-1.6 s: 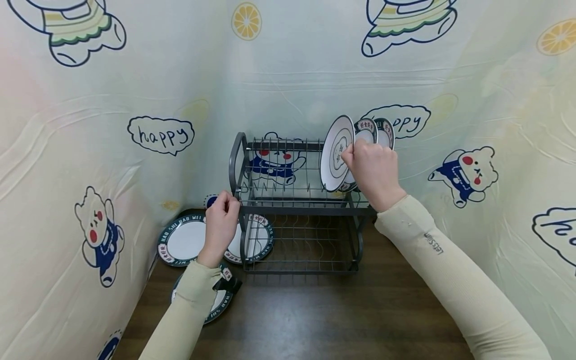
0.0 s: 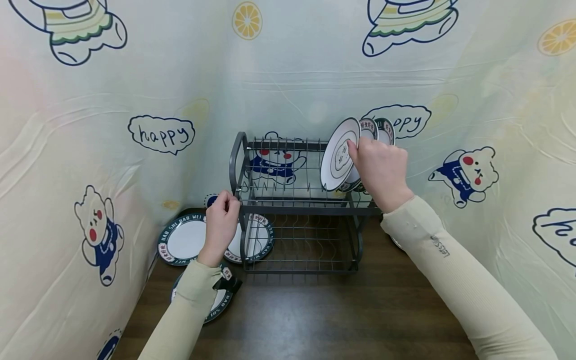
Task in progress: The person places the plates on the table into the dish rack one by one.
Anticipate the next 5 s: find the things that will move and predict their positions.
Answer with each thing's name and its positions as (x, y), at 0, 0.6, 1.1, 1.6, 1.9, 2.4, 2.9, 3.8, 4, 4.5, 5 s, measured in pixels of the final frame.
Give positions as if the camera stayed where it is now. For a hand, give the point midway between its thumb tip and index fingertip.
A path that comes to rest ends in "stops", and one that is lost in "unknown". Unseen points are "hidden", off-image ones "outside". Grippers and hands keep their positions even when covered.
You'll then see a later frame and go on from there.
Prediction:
right hand: (351, 151) (357, 156) (365, 168) (372, 180) (379, 192) (390, 204) (398, 217) (410, 230) (413, 231) (417, 233) (419, 237)

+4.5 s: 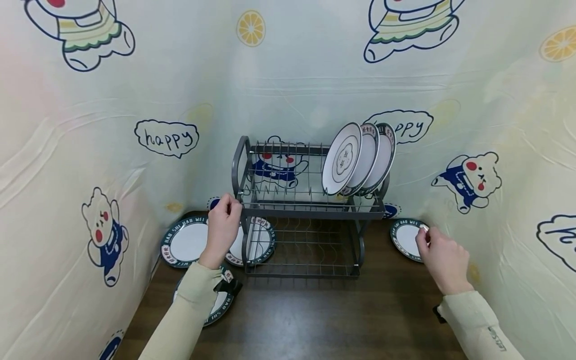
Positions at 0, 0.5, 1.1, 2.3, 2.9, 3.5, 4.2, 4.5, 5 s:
right hand: (418, 238) (421, 242) (421, 247) (422, 257) (421, 263) (417, 267) (411, 269) stops

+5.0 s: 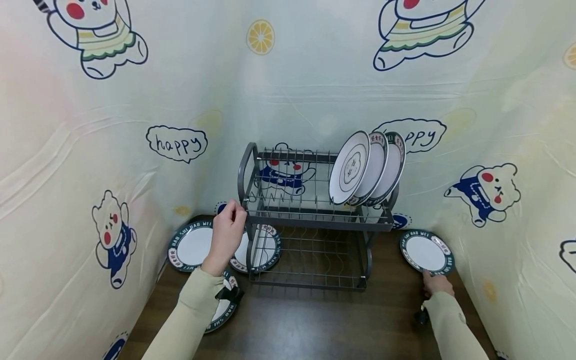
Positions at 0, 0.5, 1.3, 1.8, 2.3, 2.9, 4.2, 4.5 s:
right hand: (419, 280) (422, 283) (422, 281) (423, 282) (426, 282) (428, 285) (439, 285) (445, 285)

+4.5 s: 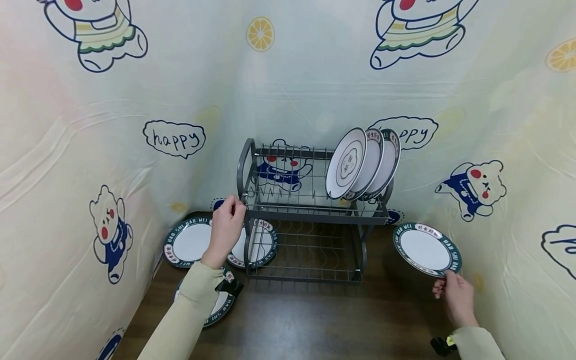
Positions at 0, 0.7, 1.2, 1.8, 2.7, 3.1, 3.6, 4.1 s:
green-rimmed plate with lettering: (427, 250) (435, 245) (439, 243) (448, 241) (455, 237) (456, 234) (451, 229) (448, 213)
right hand: (436, 276) (447, 273) (458, 270) (469, 266) (485, 265) (487, 259) (486, 249) (483, 229)

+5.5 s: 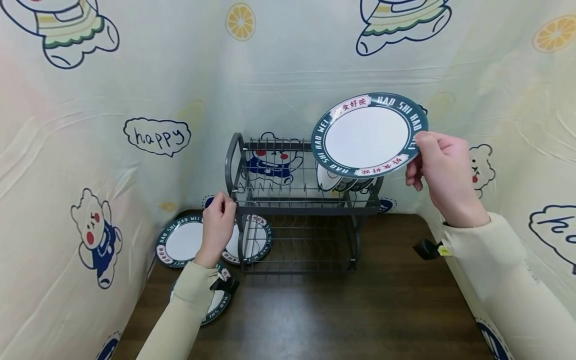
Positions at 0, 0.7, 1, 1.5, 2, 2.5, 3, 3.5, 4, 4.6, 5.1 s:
green-rimmed plate with lettering: (369, 135) (350, 127) (341, 130) (334, 137) (327, 146) (322, 152) stops
right hand: (403, 143) (379, 133) (366, 135) (351, 138) (341, 145) (334, 147) (332, 149) (331, 144) (330, 143) (346, 154) (368, 170)

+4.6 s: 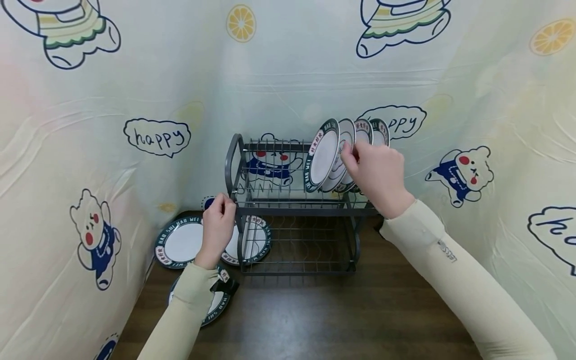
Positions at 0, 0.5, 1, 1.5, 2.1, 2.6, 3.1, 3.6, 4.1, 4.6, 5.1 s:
left hand: (221, 206) (222, 206) (222, 206) (222, 207) (221, 207) (221, 207) (221, 206) (220, 206) (218, 206) (212, 212) (208, 220)
right hand: (346, 155) (368, 172) (381, 187) (379, 196) (374, 201) stops

